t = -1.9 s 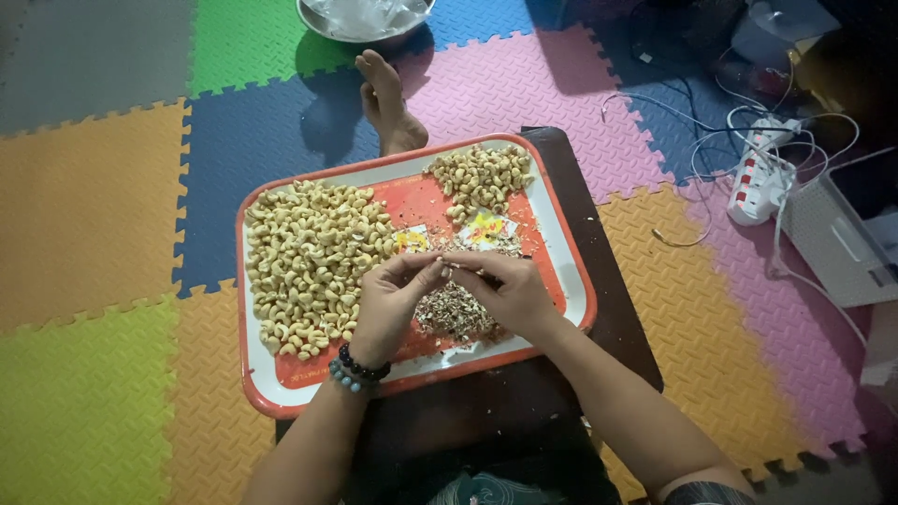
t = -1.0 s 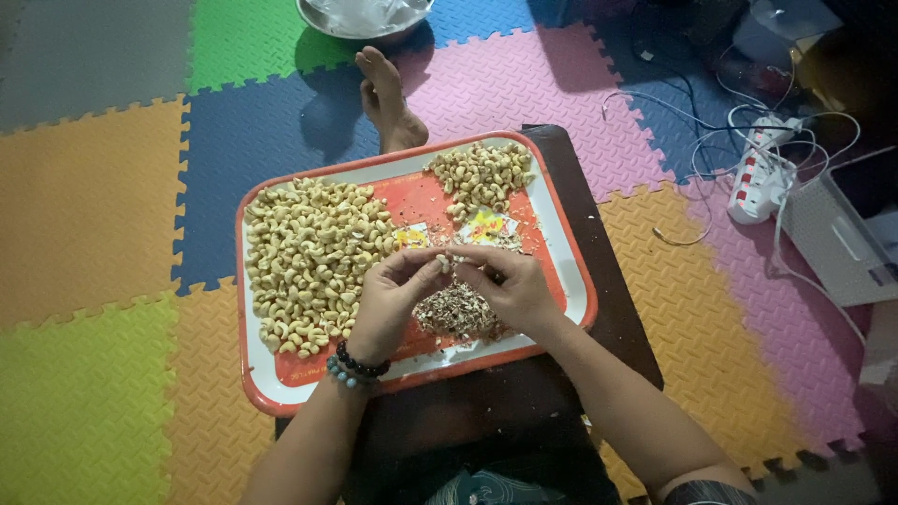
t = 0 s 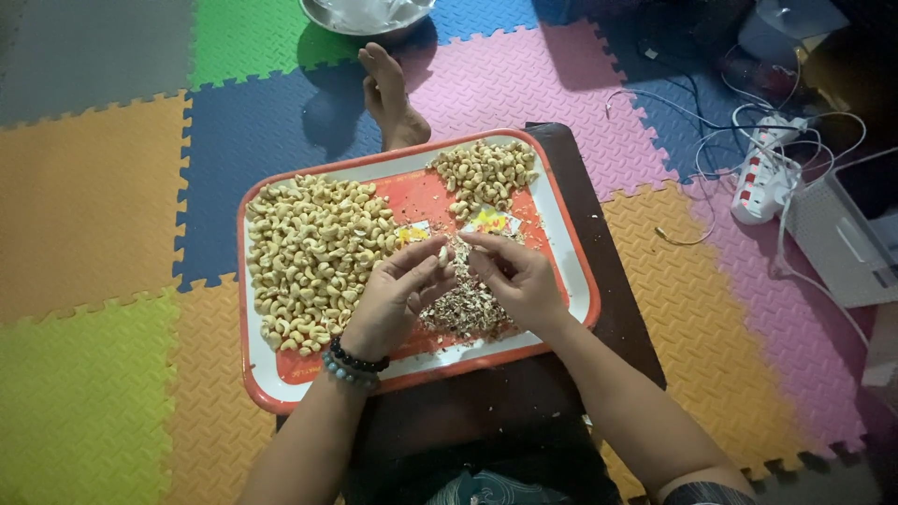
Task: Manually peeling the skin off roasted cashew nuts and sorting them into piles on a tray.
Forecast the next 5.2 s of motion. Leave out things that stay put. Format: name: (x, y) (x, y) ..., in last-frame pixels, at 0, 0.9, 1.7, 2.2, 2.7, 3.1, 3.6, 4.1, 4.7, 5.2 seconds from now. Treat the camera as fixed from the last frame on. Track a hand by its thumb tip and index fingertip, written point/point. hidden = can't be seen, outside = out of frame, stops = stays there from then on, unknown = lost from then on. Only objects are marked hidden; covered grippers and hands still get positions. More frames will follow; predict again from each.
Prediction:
small dark-handled peeling knife: (500, 262) (533, 246) (484, 277) (483, 281) (481, 280) (482, 281) (556, 295) (501, 274) (527, 254) (497, 269)
left hand: (432, 259)/(439, 241) (462, 212)/(464, 209) (441, 269)/(442, 240) (439, 270)/(443, 244) (438, 272)/(439, 245) (443, 274)/(443, 247) (443, 275)/(444, 257) (420, 254)/(434, 251) (462, 221)/(468, 206) (457, 264)/(449, 237)
right hand: (474, 258)/(464, 237) (506, 231)/(500, 212) (461, 271)/(447, 247) (458, 272)/(442, 251) (454, 278)/(440, 254) (453, 275)/(439, 253) (459, 271)/(436, 258) (471, 254)/(460, 240) (501, 228)/(492, 216) (470, 264)/(458, 241)

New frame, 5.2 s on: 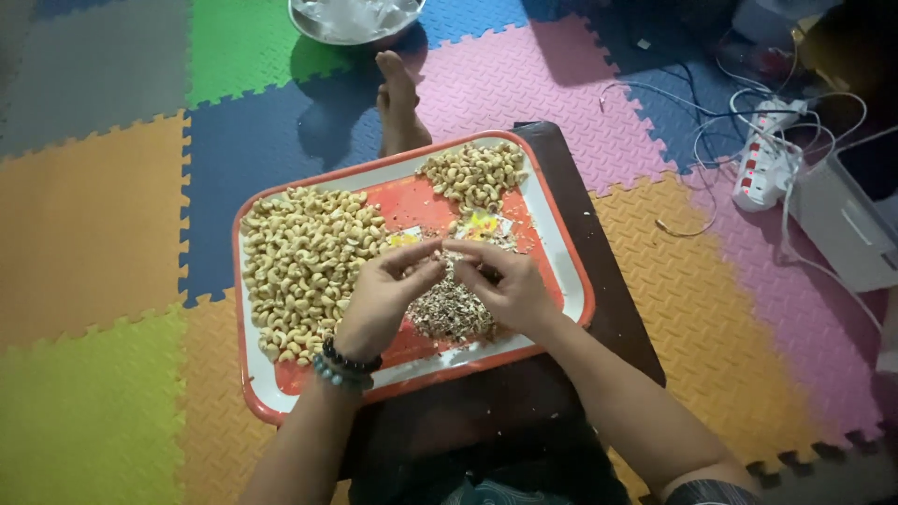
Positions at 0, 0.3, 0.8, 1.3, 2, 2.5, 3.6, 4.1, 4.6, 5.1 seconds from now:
small dark-handled peeling knife: (487, 271) (475, 280) (474, 282) (473, 287) (473, 286) (479, 281) (475, 282) (474, 284) (476, 277) (512, 252)
left hand: (447, 267)/(439, 241) (432, 275)/(428, 252) (428, 273)/(433, 254) (430, 275)/(434, 261) (433, 275)/(430, 263) (436, 275)/(435, 262) (424, 271)/(435, 262) (428, 268)/(435, 257) (427, 269)/(433, 259) (365, 248)/(366, 242)
right hand: (460, 266)/(446, 244) (449, 276)/(431, 256) (448, 277)/(432, 255) (443, 276)/(430, 257) (444, 279)/(430, 258) (452, 265)/(435, 252) (449, 269)/(433, 256) (445, 274)/(433, 260) (450, 271)/(439, 252) (485, 233)/(480, 223)

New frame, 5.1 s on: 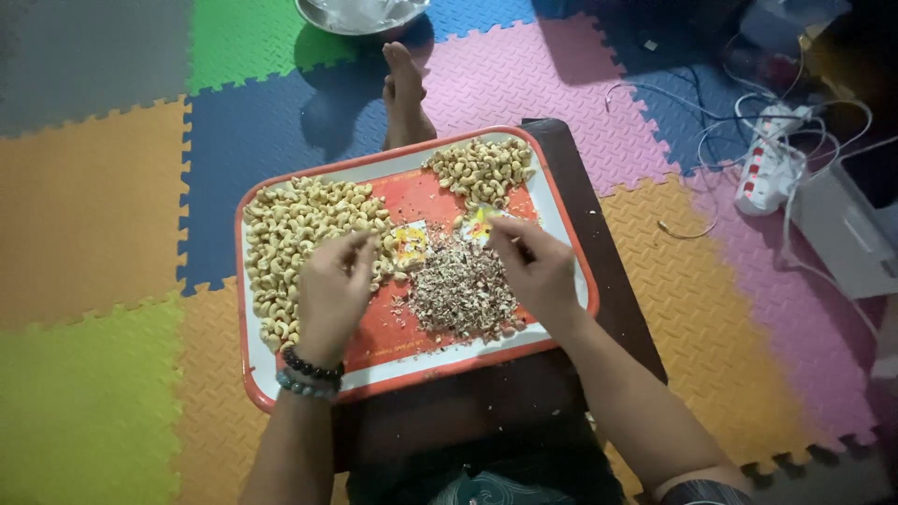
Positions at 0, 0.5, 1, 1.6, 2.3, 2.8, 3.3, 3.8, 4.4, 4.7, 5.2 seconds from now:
small dark-handled peeling knife: (521, 250) (534, 243) (488, 276) (482, 286) (482, 281) (483, 283) (482, 282) (483, 281) (484, 277) (481, 282) (482, 286)
left hand: (373, 243)/(374, 237) (451, 228)/(448, 231) (438, 268)/(440, 244) (438, 276)/(434, 254) (441, 279)/(434, 258) (439, 282)/(435, 259) (438, 278)/(434, 268) (434, 278)/(436, 270) (433, 272)/(439, 248) (421, 265)/(427, 253) (430, 270)/(439, 260)
right hand: (494, 230)/(490, 221) (511, 221)/(500, 206) (459, 270)/(447, 251) (450, 272)/(435, 258) (454, 265)/(441, 257) (453, 271)/(441, 262) (453, 273)/(442, 260) (456, 269)/(441, 261) (455, 269)/(443, 257) stops

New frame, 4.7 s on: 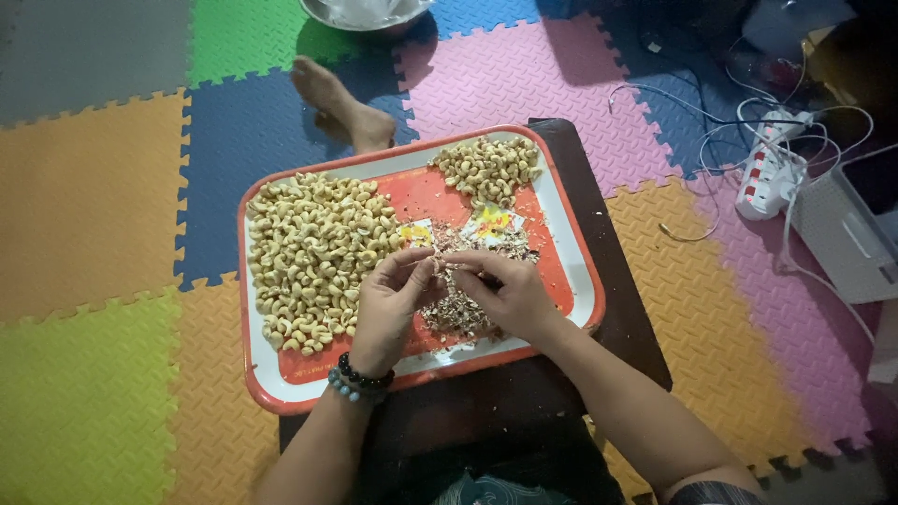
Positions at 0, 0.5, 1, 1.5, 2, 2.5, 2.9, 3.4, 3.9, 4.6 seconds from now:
left hand: (426, 263)/(432, 251) (436, 268)/(444, 258) (439, 270)/(444, 258) (432, 262)/(438, 248) (435, 268)/(440, 249) (435, 269)/(440, 251) (436, 270)/(443, 255) (439, 271)/(443, 242) (440, 273)/(448, 251) (446, 273)/(452, 260)

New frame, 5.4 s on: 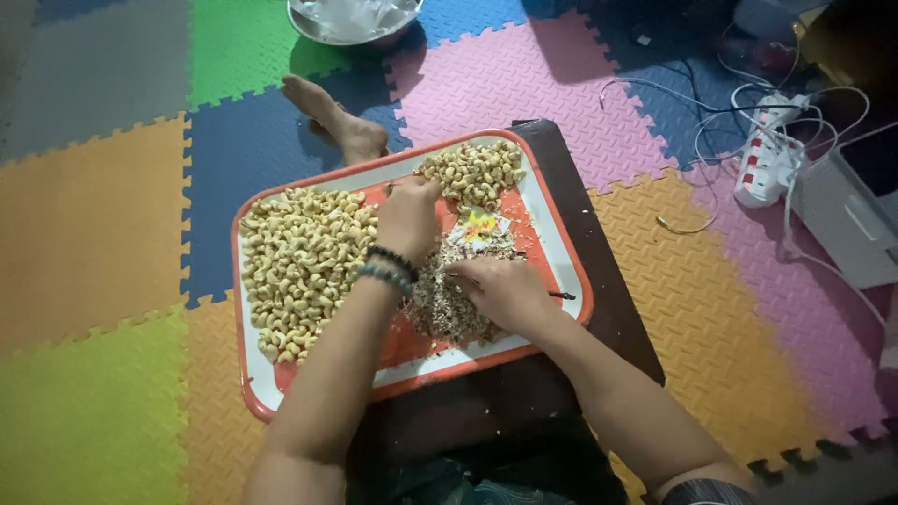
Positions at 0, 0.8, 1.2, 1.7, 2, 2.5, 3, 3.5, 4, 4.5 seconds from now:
small dark-handled peeling knife: (556, 295) (486, 269) (478, 280) (479, 276) (476, 281) (481, 284) (476, 286) (483, 278) (525, 249) (520, 249)
left hand: (431, 211)/(433, 201) (438, 261)/(438, 240) (434, 271)/(431, 261) (430, 268)/(430, 252) (434, 269)/(435, 257) (436, 273)/(437, 258) (439, 276)/(439, 260) (438, 278)/(436, 257) (378, 236)/(368, 213) (455, 212)/(460, 198)
right hand: (459, 280)/(450, 272) (460, 263)/(447, 242) (451, 272)/(436, 255) (451, 272)/(438, 249) (449, 275)/(436, 256) (455, 263)/(439, 250) (450, 270)/(436, 258) (456, 264)/(443, 246) (504, 229)/(498, 204) (500, 231)/(488, 208)

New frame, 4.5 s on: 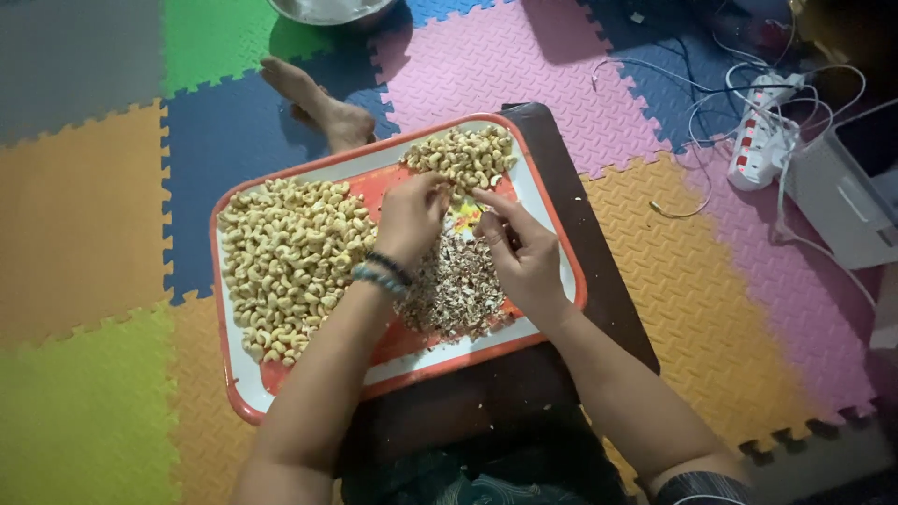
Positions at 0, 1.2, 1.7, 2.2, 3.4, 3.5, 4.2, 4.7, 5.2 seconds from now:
small dark-handled peeling knife: (509, 236) (463, 272) (463, 275) (463, 281) (465, 272) (465, 272) (466, 273) (471, 266) (473, 271)
left hand: (443, 198)/(449, 183) (404, 258)/(408, 244) (417, 264)/(414, 239) (418, 269)/(411, 244) (414, 267)/(424, 250) (413, 266)/(423, 249) (412, 267)/(424, 250) (406, 260)/(422, 247) (338, 244)/(321, 220)
right hand: (488, 217)/(476, 193) (434, 267)/(418, 253) (431, 270)/(418, 244) (431, 269)/(420, 256) (435, 268)/(422, 252) (435, 269)/(421, 249) (435, 266)/(428, 253) (444, 255)/(427, 236) (443, 263)/(430, 253)

